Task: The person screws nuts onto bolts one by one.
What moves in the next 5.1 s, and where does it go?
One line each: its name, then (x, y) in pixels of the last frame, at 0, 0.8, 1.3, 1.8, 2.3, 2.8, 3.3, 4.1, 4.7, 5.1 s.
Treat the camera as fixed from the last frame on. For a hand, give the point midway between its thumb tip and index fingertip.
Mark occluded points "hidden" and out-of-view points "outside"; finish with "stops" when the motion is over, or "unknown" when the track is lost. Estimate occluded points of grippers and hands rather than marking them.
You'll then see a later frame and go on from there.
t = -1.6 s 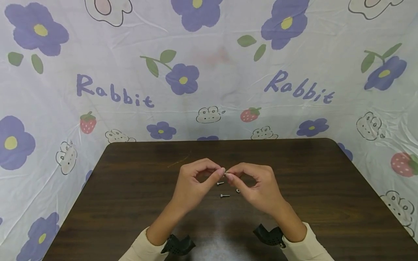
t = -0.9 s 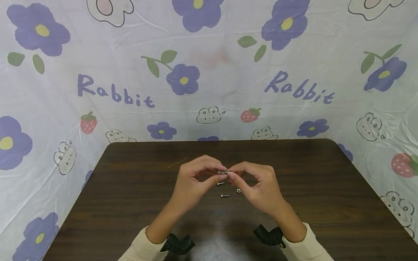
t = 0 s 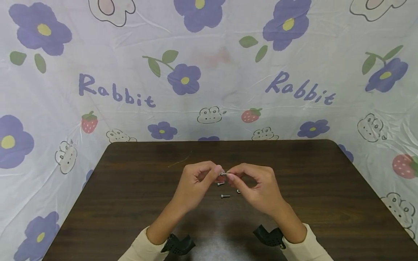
silver bolt: (224, 173) (225, 171) (224, 172) (225, 172) (225, 172) (224, 171) (218, 174) (207, 186) (200, 201) (199, 206)
silver hex nut: (221, 173) (222, 171) (222, 172) (223, 172) (221, 172) (221, 171) (215, 174) (205, 187) (198, 201) (197, 206)
left hand: (226, 168) (229, 169) (224, 168) (229, 170) (228, 170) (224, 167) (219, 171) (209, 182) (202, 194) (202, 200)
right hand: (228, 172) (231, 171) (229, 172) (231, 171) (230, 171) (229, 171) (223, 174) (213, 184) (208, 195) (206, 201)

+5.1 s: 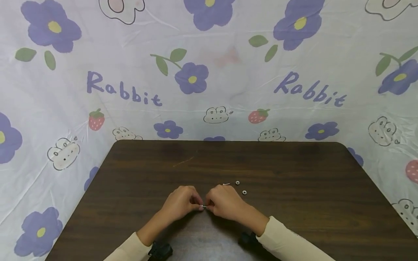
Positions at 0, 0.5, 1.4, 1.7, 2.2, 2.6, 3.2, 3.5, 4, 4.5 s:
long silver bolt: (231, 197) (231, 197) (231, 197) (231, 197) (231, 197) (232, 197) (232, 193) (235, 189) (229, 175) (228, 174)
left hand: (207, 201) (207, 202) (225, 192) (230, 191) (231, 192) (230, 192) (230, 188) (233, 184) (227, 171) (226, 170)
right hand: (211, 202) (212, 203) (239, 189) (248, 186) stops

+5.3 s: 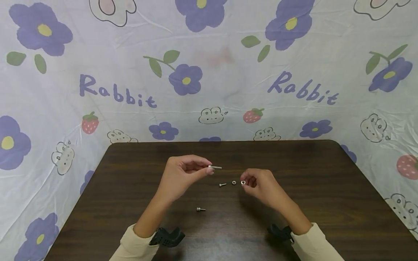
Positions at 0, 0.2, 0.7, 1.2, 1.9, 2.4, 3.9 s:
long silver bolt: (216, 167) (215, 166) (217, 169) (221, 170) (221, 172) (221, 171) (227, 175)
silver hex nut: (243, 183) (243, 177) (239, 168) (231, 170) (229, 172) (229, 171) (234, 175)
left hand: (215, 165) (214, 164) (215, 166) (218, 167) (220, 168) (219, 168) (224, 172)
right hand: (242, 180) (241, 175) (237, 166) (230, 169) (228, 171) (228, 169) (237, 169)

